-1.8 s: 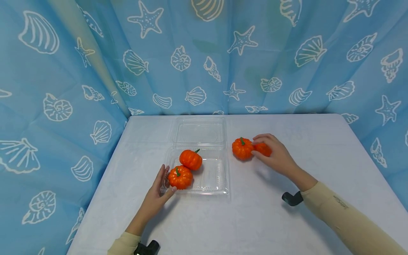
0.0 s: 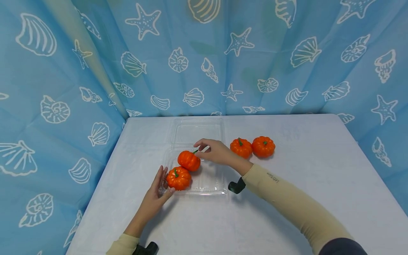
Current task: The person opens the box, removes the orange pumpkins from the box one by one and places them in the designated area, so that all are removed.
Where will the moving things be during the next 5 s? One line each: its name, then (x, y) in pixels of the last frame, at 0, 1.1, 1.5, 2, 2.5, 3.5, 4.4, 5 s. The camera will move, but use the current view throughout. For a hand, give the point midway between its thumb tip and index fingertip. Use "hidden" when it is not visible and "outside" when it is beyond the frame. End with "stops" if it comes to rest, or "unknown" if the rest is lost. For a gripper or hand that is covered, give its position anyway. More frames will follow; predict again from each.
small orange pumpkin: (189, 161) (189, 161) (197, 161) (196, 162) (195, 162) (201, 160) (209, 156) (219, 154)
right hand: (198, 151) (195, 157) (202, 158) (200, 158) (198, 158) (203, 159) (212, 156) (222, 156)

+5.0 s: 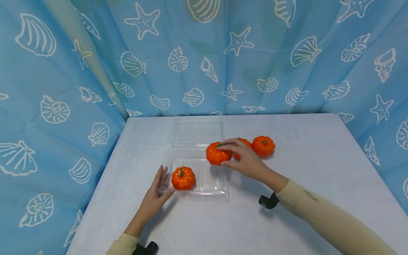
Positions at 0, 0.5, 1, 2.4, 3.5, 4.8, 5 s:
small orange pumpkin: (219, 154) (231, 155) (241, 161) (244, 167) stops
right hand: (222, 156) (234, 158) (244, 164) (248, 171) (243, 162) (202, 152) (197, 155)

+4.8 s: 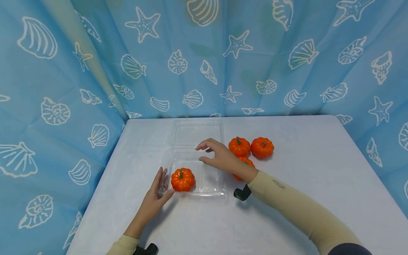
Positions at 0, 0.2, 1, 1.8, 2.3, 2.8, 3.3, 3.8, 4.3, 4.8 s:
small orange pumpkin: (183, 180) (183, 180) (183, 180) (183, 180) (188, 176) (195, 170) (195, 169) (195, 168) (200, 164) (207, 159)
right hand: (201, 154) (196, 157) (189, 173) (188, 177) (194, 173) (200, 167) (200, 167) (199, 165) (204, 161) (213, 157)

